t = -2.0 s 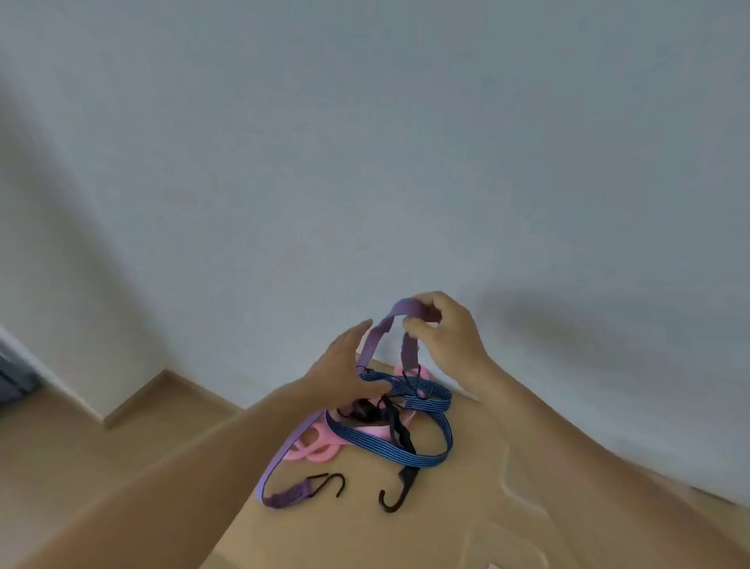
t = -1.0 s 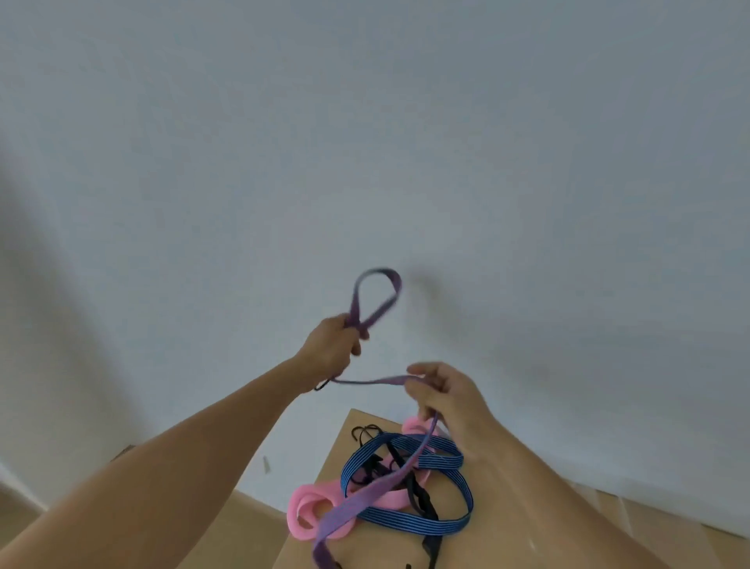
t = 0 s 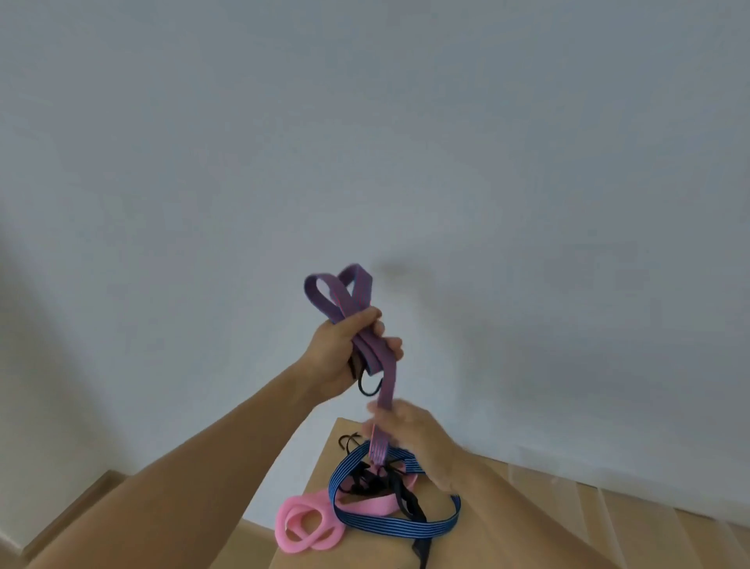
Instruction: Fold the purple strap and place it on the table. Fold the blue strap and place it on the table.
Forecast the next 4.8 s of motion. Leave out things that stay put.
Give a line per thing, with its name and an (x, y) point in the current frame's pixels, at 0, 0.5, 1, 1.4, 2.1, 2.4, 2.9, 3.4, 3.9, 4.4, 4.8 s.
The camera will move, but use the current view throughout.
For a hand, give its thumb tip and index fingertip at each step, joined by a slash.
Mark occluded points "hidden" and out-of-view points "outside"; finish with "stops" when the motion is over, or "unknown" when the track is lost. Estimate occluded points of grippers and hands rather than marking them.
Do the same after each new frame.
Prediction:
purple strap with hooks: (361, 334) (374, 379) (397, 380) (566, 457) outside outside outside stops
blue striped strap with hooks: (393, 493) (393, 493) (393, 493) (393, 493) (393, 493) (393, 493) (393, 493) (393, 493) (403, 480) (418, 402) (454, 328)
left hand: (378, 314)/(381, 319) (390, 408)/(385, 404) (404, 417)/(403, 431) (558, 499)/(544, 495) outside outside (687, 565)/(668, 541) (431, 484)/(428, 493) (380, 498)/(382, 495) (388, 436)/(383, 446) (422, 331)/(431, 322)
right hand: (368, 411)/(366, 426) (390, 355)/(403, 343) (384, 362)/(397, 341) (568, 438)/(563, 439) outside outside outside (499, 488)/(497, 478) (416, 526)/(415, 503) (440, 373)/(436, 381) (469, 351)/(473, 360)

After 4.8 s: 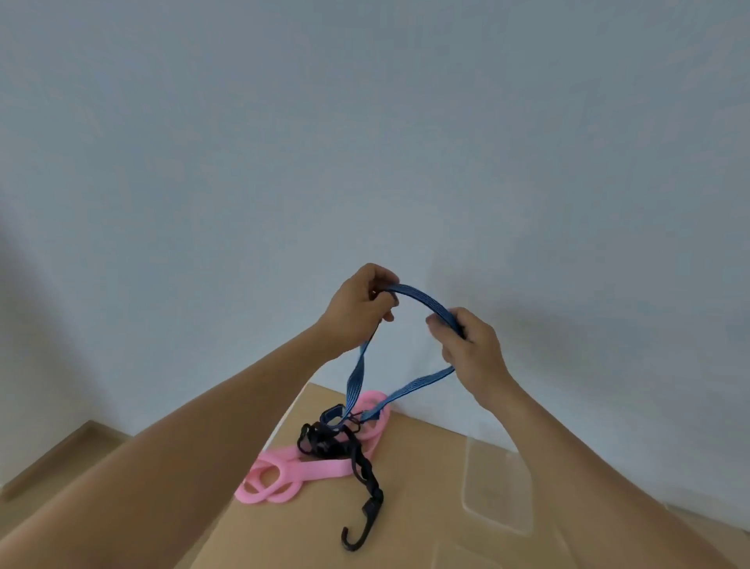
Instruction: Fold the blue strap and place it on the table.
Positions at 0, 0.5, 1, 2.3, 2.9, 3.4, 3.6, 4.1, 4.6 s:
blue striped strap with hooks: (422, 299) (428, 292) (413, 305) (385, 323) (328, 254) (479, 380) (609, 473) outside outside
left hand: (385, 297)/(395, 288) (406, 322)/(409, 308) (378, 300)/(386, 305) (405, 354)/(391, 345) (311, 215)/(309, 213) (488, 351)/(510, 379) (624, 453)/(615, 457) outside outside
right hand: (430, 320)/(433, 330) (418, 331)/(442, 290) (413, 336)/(441, 285) (397, 291)/(381, 272) (371, 374)/(370, 378) (468, 373)/(470, 362) (596, 489)/(608, 466) outside outside

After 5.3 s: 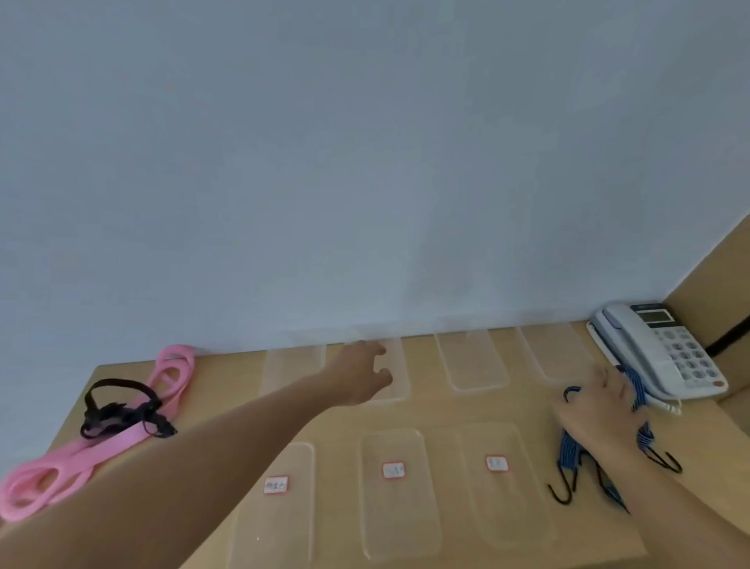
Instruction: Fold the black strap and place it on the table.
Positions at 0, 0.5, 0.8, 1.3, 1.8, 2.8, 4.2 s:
black strap with hooks: (123, 414) (123, 414) (167, 415) (158, 392) (121, 254) (400, 328) (493, 440)
left hand: (388, 368)/(380, 344) (188, 379)/(189, 356) (99, 416)/(102, 415) (99, 416)/(121, 367) (70, 291)/(66, 304) (385, 290)/(404, 291) (220, 365)/(227, 341)
right hand: (556, 395)/(594, 369) (240, 375)/(258, 353) (155, 426)/(168, 426) (138, 402)/(137, 410) (123, 284)/(110, 276) (378, 342)/(379, 344) (336, 382)/(365, 354)

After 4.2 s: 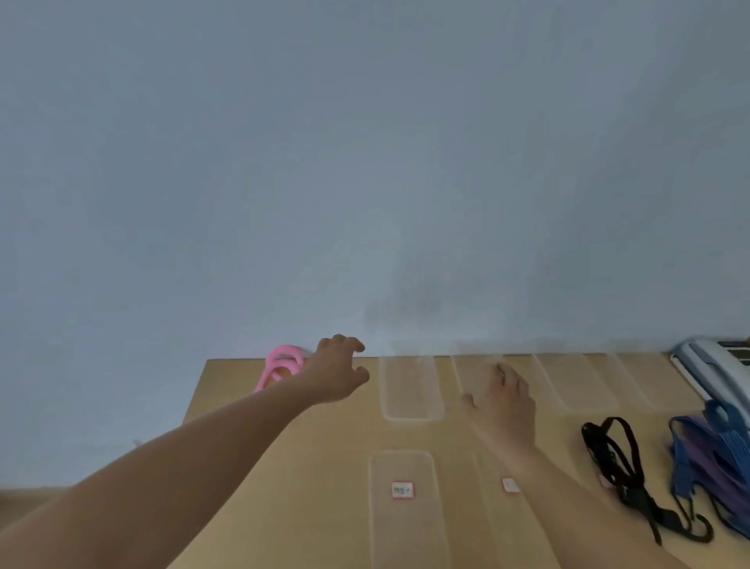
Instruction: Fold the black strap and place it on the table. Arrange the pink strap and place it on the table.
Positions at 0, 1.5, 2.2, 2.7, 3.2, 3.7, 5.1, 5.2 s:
pink strap with loop handles: hidden (245, 423) (299, 329) (463, 395) (558, 390) (510, 446) (433, 492) (422, 498)
pink strap with loop handles: hidden (265, 344) (362, 348) (586, 403) (656, 436) (601, 432) (547, 513) (538, 517)
left hand: (363, 368)/(361, 345) (249, 448)/(247, 427) (321, 299)/(325, 315) (456, 339)/(470, 318) (518, 326)/(502, 340) (489, 347)/(494, 354) (423, 433)/(429, 437) (412, 449)/(417, 454)
right hand: (470, 393)/(493, 368) (289, 344)/(295, 350) (397, 297)/(389, 300) (543, 343)/(549, 310) (611, 355)/(604, 347) (570, 371)/(571, 368) (526, 450)/(525, 448) (518, 459)/(517, 461)

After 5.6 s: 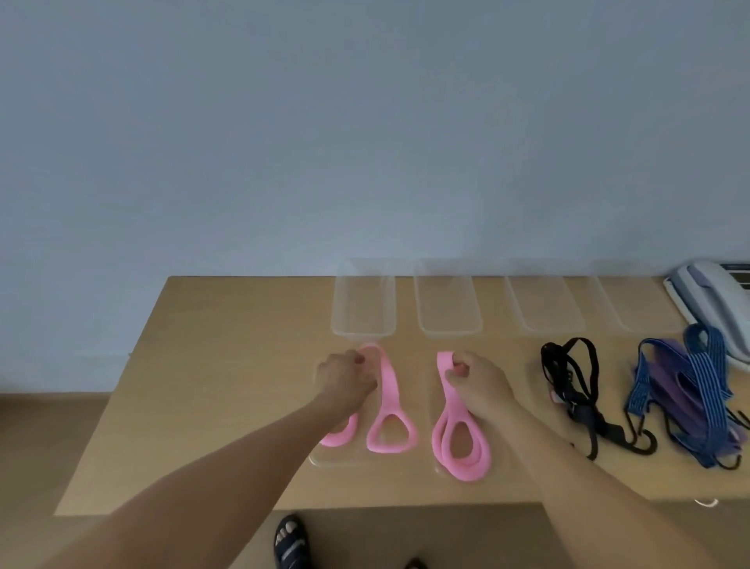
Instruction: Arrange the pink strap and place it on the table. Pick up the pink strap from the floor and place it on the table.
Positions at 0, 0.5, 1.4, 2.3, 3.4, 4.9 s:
pink strap with loop handles: (456, 417) (456, 432) stops
left hand: (366, 379)/(362, 357) (339, 398)/(327, 368) outside outside outside unknown
right hand: (452, 376)/(447, 367) (426, 374)/(424, 353) outside outside outside unknown

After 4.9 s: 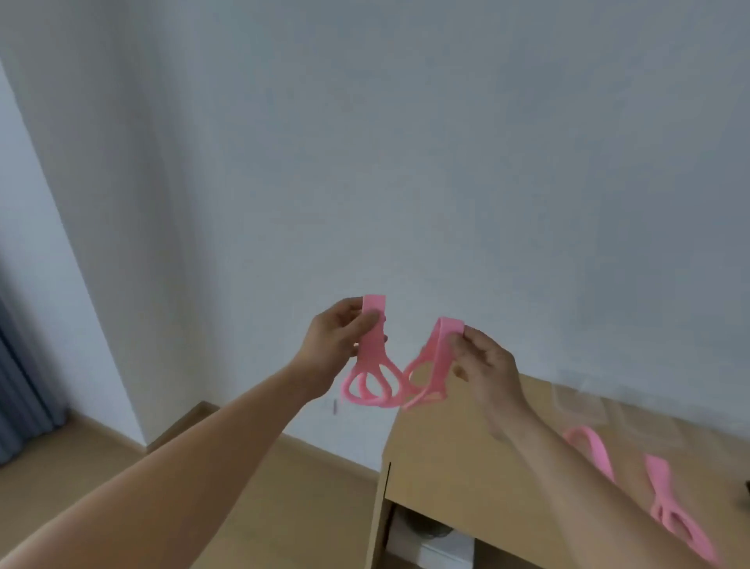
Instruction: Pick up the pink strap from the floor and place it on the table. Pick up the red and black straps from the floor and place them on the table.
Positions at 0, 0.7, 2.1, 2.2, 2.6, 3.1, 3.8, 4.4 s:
pink strap with loop handles: (373, 352) (623, 428) (585, 466) (589, 468) (588, 457) (588, 457) hidden hidden
pink strap with loop handles: (439, 361) outside (672, 486) (675, 485) (686, 484) (686, 484) hidden hidden
left hand: (376, 314)/(379, 309) (631, 398)/(610, 378) (582, 452)/(575, 417) (579, 452)/(579, 420) (590, 462)/(571, 438) (447, 461)/(423, 423) outside outside
right hand: (452, 336)/(439, 328) (722, 443)/(728, 414) (675, 497)/(672, 486) (672, 498)/(669, 488) (657, 461)/(647, 446) (506, 440)/(496, 417) (222, 534)/(220, 511) outside

